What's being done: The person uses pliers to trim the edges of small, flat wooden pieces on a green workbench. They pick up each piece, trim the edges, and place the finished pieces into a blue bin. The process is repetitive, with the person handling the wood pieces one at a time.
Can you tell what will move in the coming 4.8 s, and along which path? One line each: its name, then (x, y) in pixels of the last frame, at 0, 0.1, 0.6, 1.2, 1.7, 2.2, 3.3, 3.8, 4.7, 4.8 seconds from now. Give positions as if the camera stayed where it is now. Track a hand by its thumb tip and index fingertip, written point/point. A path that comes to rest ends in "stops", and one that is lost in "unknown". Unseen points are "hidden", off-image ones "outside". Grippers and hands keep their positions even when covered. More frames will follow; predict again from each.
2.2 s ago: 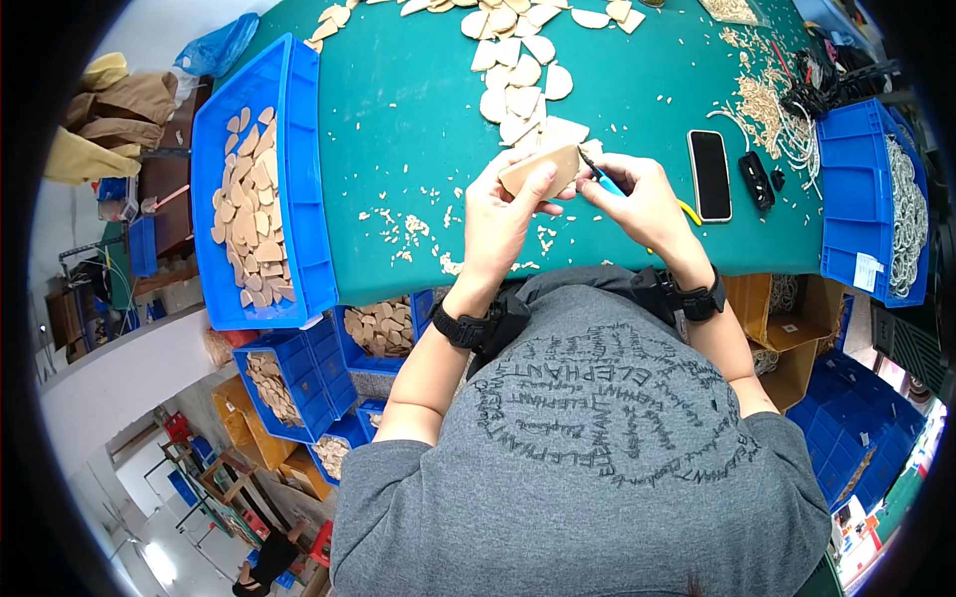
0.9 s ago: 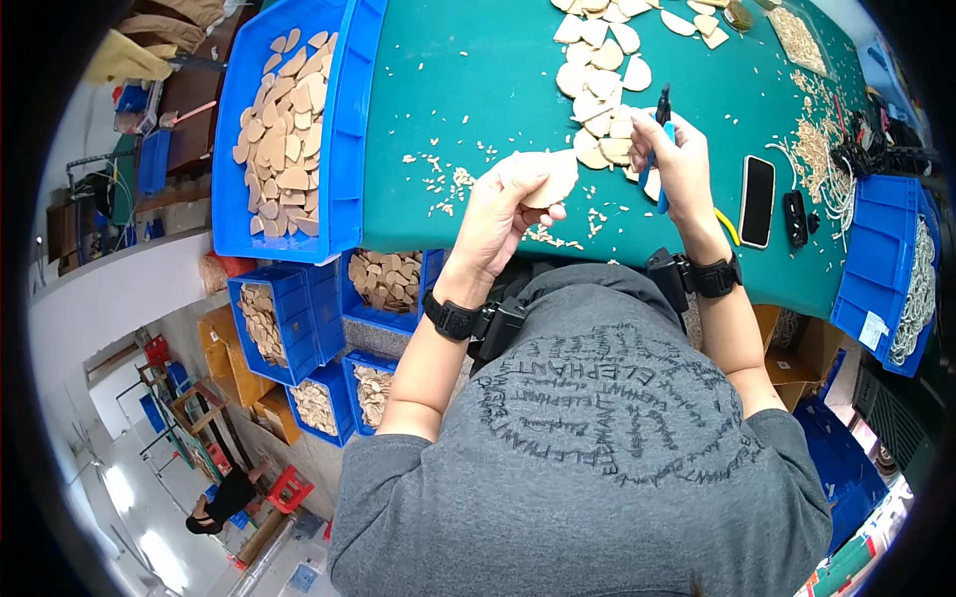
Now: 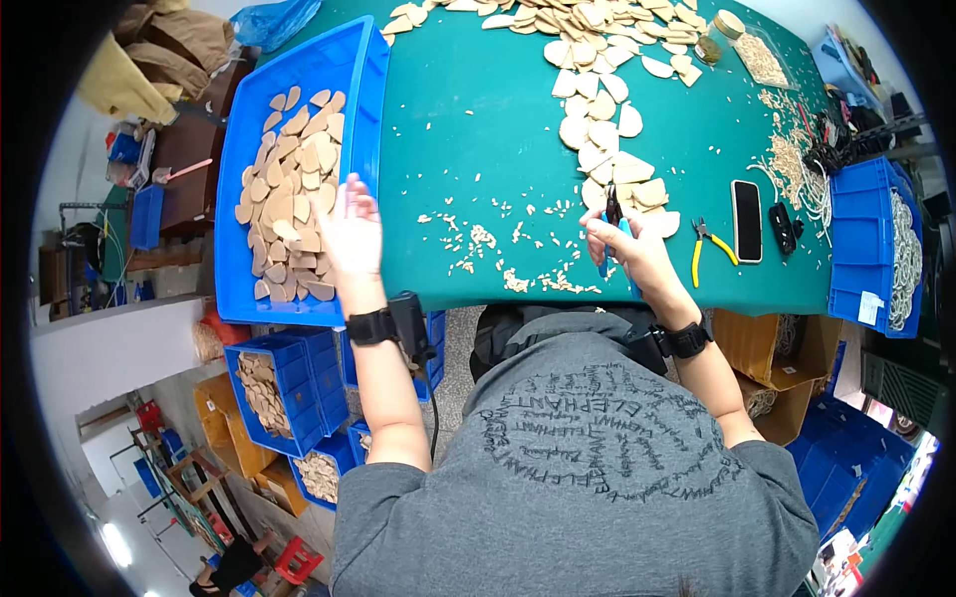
blue-handled pliers: (612, 218) (642, 227) (698, 235) (653, 195) (626, 185) (611, 175) (654, 202) (604, 205) (613, 182) (612, 182)
half-round wooden piece: (603, 134) (603, 134) (625, 111) (628, 146) (591, 138) (563, 131) hidden hidden hidden hidden
half-round wooden piece: hidden hidden hidden hidden hidden hidden (595, 129) (548, 149) (564, 153) (564, 153)
left hand: (315, 195)/(349, 175) (443, 151)/(450, 144) (619, 137)/(608, 132) (614, 154)/(599, 139) (595, 154)/(580, 138) (578, 146)/(564, 131) (602, 141)/(598, 135) (559, 146)/(547, 132) (570, 146)/(561, 134) (571, 145)/(561, 133)
right hand: (590, 223)/(587, 226) (619, 227)/(614, 228) (675, 229)/(674, 229) (632, 195)/(632, 184) (605, 183)/(607, 179) (588, 172)/(591, 175) (636, 198)/(640, 195) (586, 213)/(588, 203) (589, 179)/(591, 179) (588, 179)/(591, 180)

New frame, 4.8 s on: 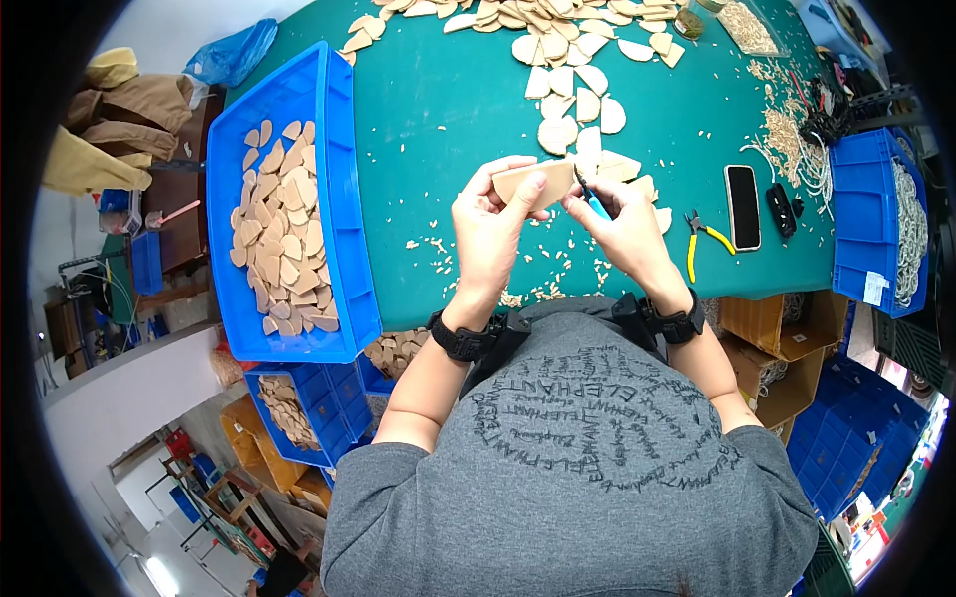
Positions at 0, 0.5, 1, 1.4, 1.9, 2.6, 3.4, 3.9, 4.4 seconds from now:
blue-handled pliers: (592, 200) (592, 194) (647, 176) (639, 196) (606, 192) (604, 201) (633, 183) (660, 158) outside
half-round wooden piece: (554, 136) (554, 136) (554, 136) (548, 142) (548, 184) (557, 191) hidden hidden hidden
left hand: (541, 177)/(531, 159) (521, 175)/(510, 159) (515, 127)/(493, 115) (554, 127)/(559, 132) (557, 175)/(557, 156) (560, 182)/(561, 163) (288, 177)/(266, 181) (516, 63)/(493, 43) outside
right hand: (565, 202)/(570, 198) (567, 197)/(571, 197) (622, 174)/(624, 178) (614, 194)/(618, 198) (580, 197)/(582, 192) (579, 206)/(584, 204) (607, 184)/(611, 188) (642, 153)/(645, 146) outside

